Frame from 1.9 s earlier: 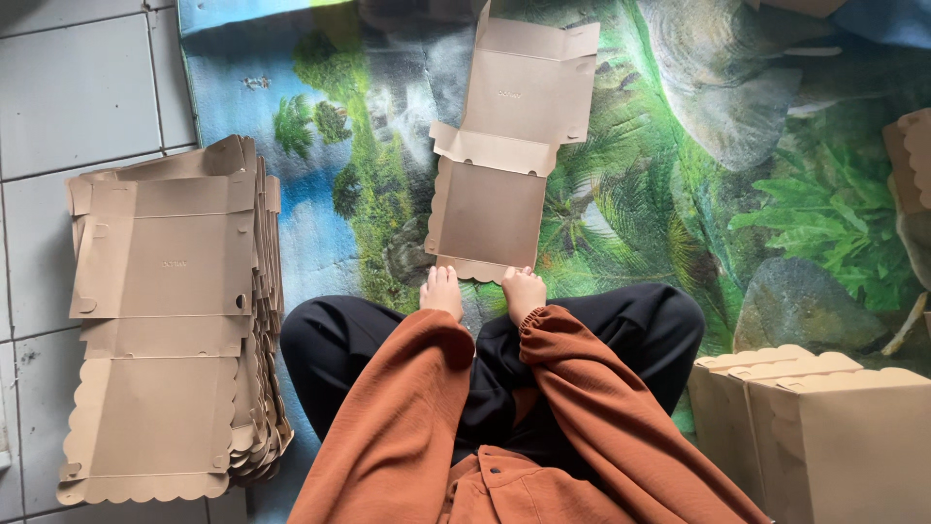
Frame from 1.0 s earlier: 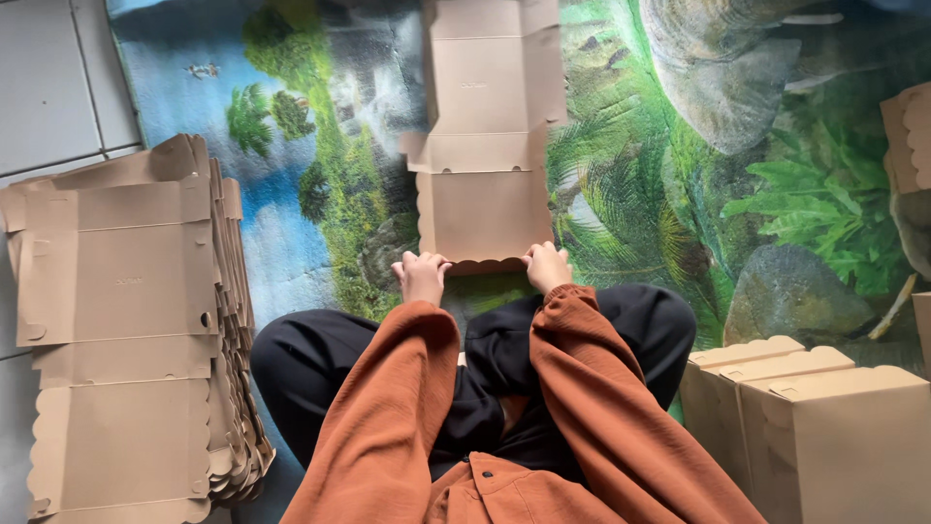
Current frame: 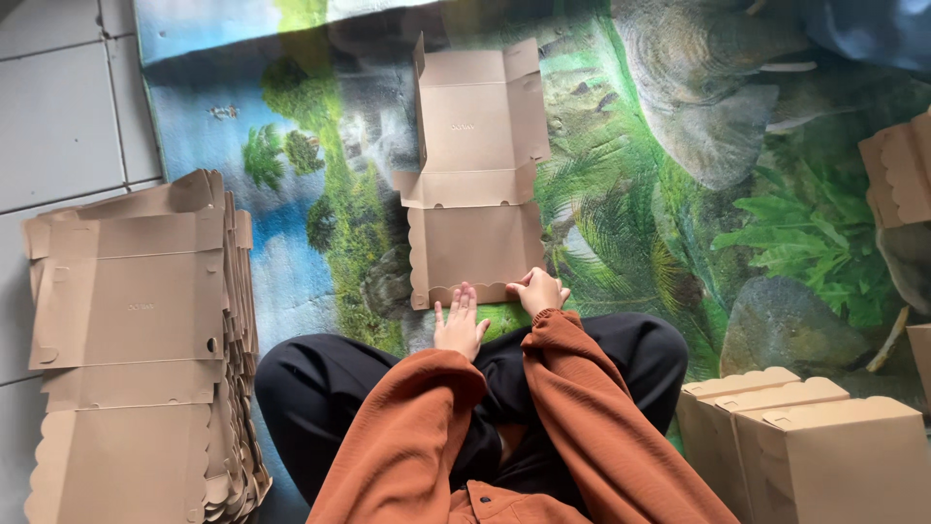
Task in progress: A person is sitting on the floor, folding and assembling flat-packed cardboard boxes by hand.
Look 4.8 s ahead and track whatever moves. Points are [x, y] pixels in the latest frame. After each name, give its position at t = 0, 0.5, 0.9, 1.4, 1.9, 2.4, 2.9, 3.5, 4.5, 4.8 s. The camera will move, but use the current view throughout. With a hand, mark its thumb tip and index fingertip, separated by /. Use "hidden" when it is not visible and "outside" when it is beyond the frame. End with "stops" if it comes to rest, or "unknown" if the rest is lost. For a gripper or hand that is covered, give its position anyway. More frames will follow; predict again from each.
brown cardboard box blank with scalloped edges: [470, 186] [468, 192] [467, 189] [464, 193] [471, 222] [466, 211] [466, 211] [470, 205] [452, 245] [461, 233]
left hand: [489, 316]/[472, 289] [484, 319]/[463, 293] [480, 316]/[464, 291] [452, 308]/[458, 292] [448, 316]/[442, 326] [451, 330]/[421, 317] [446, 328]/[410, 317] [438, 323]/[395, 311] [370, 333]/[360, 320] [338, 318]/[343, 303]
right hand: [508, 286]/[521, 285] [499, 294]/[525, 264] [498, 290]/[551, 256] [523, 277]/[530, 275] [487, 341]/[502, 315] [501, 303]/[530, 294] [512, 300]/[527, 291] [510, 308]/[521, 281] [557, 243]/[553, 255] [554, 252]/[559, 251]

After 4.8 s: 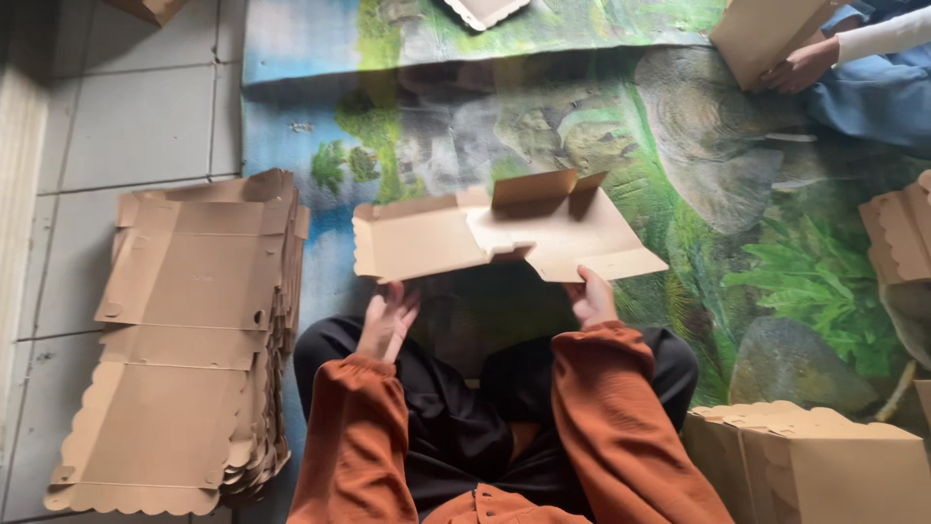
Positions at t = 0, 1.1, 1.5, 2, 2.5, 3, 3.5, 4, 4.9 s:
brown cardboard box blank with scalloped edges: [498, 233] [428, 223] [430, 216] [446, 217] [468, 213] [473, 213] [476, 210] stops
left hand: [389, 282]/[390, 277] [501, 314]/[479, 320] [466, 314]/[460, 307] [448, 299]/[426, 296] [449, 305]/[433, 290] [468, 348]/[449, 321] [468, 344]/[448, 315] [425, 290]/[405, 275] [441, 295]/[437, 295]
right hand: [576, 264]/[581, 266] [555, 297]/[560, 284] [552, 296]/[577, 281] [549, 288]/[552, 279] [531, 315]/[529, 301] [538, 309]/[551, 301] [536, 307]/[563, 272] [460, 353]/[462, 332] [471, 308]/[483, 314]

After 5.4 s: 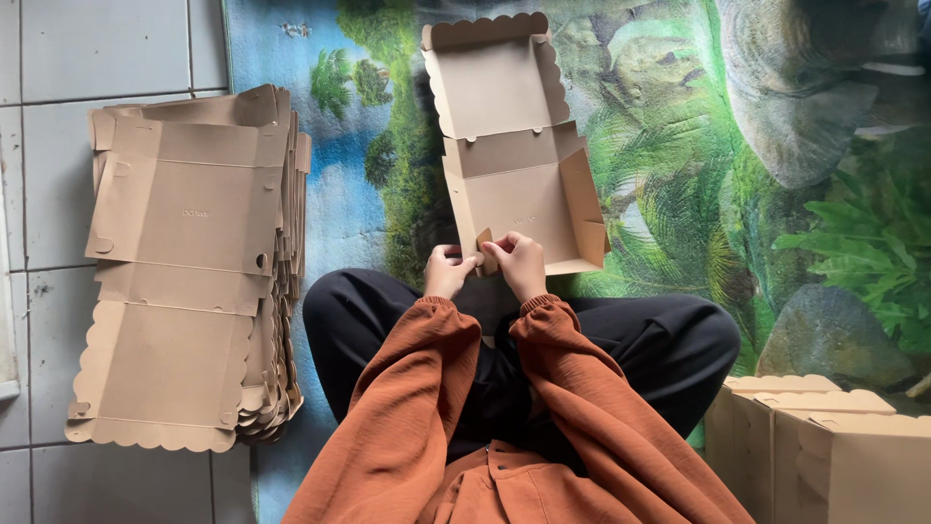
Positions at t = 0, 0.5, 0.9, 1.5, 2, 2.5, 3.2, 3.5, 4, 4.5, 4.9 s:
left hand: [480, 261]/[462, 250] [479, 264]/[466, 256] [487, 261]/[469, 256] [488, 258]/[472, 254] [487, 258]/[471, 254] [486, 259]/[471, 253] [477, 258]/[465, 254] [478, 258]/[467, 253] [480, 261]/[470, 257] [482, 269]/[471, 262] [488, 266]/[477, 262]
right hand: [483, 243]/[492, 248] [480, 248]/[485, 248] [480, 245]/[483, 246] [490, 262]/[490, 244] [489, 263]/[491, 247] [490, 264]/[488, 251] [482, 279]/[485, 251] [489, 260]/[490, 249] stops

